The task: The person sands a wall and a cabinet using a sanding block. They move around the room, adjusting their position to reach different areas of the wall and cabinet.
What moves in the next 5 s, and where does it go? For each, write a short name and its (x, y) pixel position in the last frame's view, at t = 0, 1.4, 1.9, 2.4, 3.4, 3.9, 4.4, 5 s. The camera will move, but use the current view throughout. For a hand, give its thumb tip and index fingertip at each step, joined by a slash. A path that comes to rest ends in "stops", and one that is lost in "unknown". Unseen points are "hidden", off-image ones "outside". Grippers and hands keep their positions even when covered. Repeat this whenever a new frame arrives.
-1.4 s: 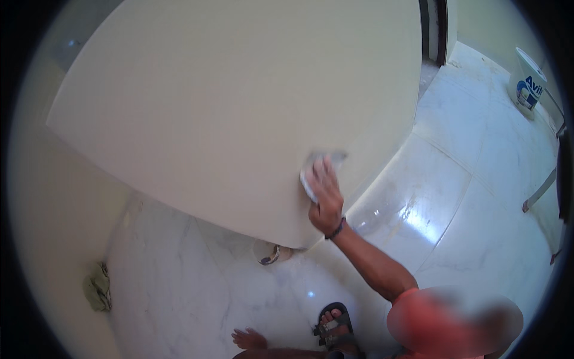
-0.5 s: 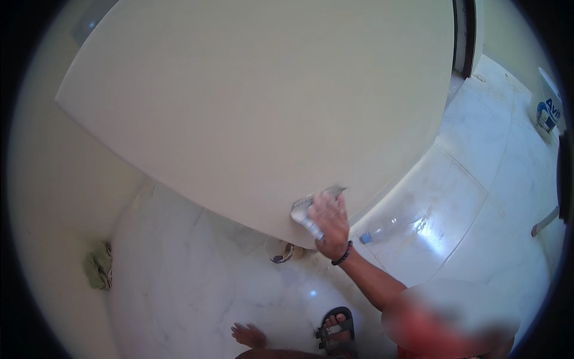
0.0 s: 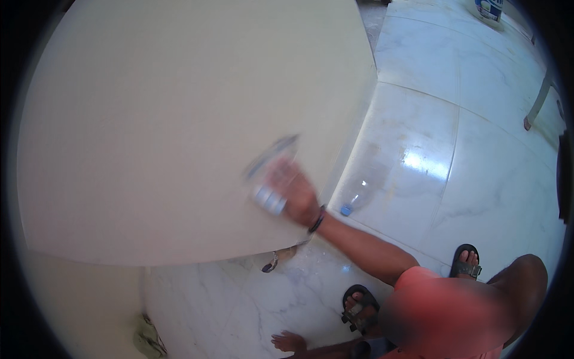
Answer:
folded sheet of sandpaper: (271, 174) (320, 133) (313, 171) (334, 148) (316, 188) (309, 201) (288, 229) (287, 187)
right hand: (286, 179)/(277, 164) (324, 156)/(316, 136) (309, 192)/(307, 170) (327, 168)/(329, 153) (308, 211)/(298, 192) (311, 221)/(300, 204) (299, 238)/(286, 233) (301, 198)/(286, 185)

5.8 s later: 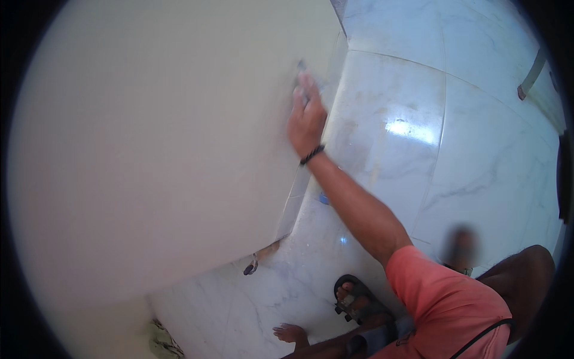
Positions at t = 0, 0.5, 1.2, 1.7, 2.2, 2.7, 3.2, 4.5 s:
folded sheet of sandpaper: (308, 83) (323, 81) (303, 110) (287, 175) (275, 195) (313, 168) (280, 56) (312, 29)
left hand: (282, 323)/(272, 329) (286, 322)/(273, 327) (296, 311)/(280, 304) (300, 299)/(283, 292) (301, 293)/(289, 285) (293, 282)/(279, 272) (217, 237)/(183, 208) (211, 227)/(196, 200)
right hand: (295, 93)/(298, 74) (312, 97)/(309, 77) (296, 135)/(295, 113) (282, 199)/(276, 179) (280, 207)/(274, 188) (312, 183)/(306, 170) (275, 81)/(273, 57) (291, 43)/(290, 19)

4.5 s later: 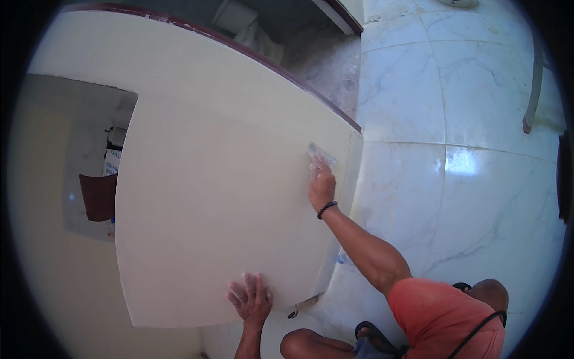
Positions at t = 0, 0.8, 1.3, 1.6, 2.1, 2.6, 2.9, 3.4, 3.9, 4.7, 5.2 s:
folded sheet of sandpaper: (319, 156) (260, 142) (174, 105) (222, 133) (175, 100) (151, 76) (144, 80) (150, 88) (173, 106) (179, 112) (152, 100)
left hand: (265, 290)/(256, 275) (267, 291)/(258, 278) (270, 286)/(263, 273) (271, 285)/(263, 270) (272, 284)/(264, 270) (273, 284)/(265, 270) stops
right hand: (306, 172)/(303, 152) (270, 159)/(259, 141) (209, 125)/(186, 110) (240, 134)/(225, 120) (210, 103)/(185, 90) (191, 82)/(168, 72) (186, 79)/(160, 73) (192, 85)/(169, 77) (211, 93)/(185, 86) (219, 102)/(189, 96) (193, 90)/(164, 84)

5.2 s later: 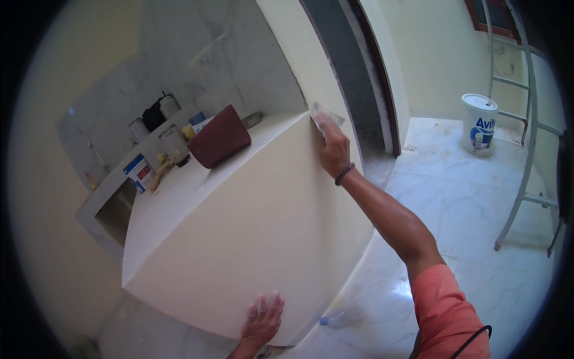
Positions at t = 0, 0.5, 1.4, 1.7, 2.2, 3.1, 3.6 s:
folded sheet of sandpaper: (325, 118) (338, 176) (336, 333) (340, 336) stops
left hand: (278, 313)/(281, 298) (278, 315)/(283, 299) outside outside unknown
right hand: (330, 132)/(318, 111) (331, 183)/(329, 167) (344, 330)/(344, 325) (347, 325)/(347, 319) (386, 331)/(401, 326) unknown

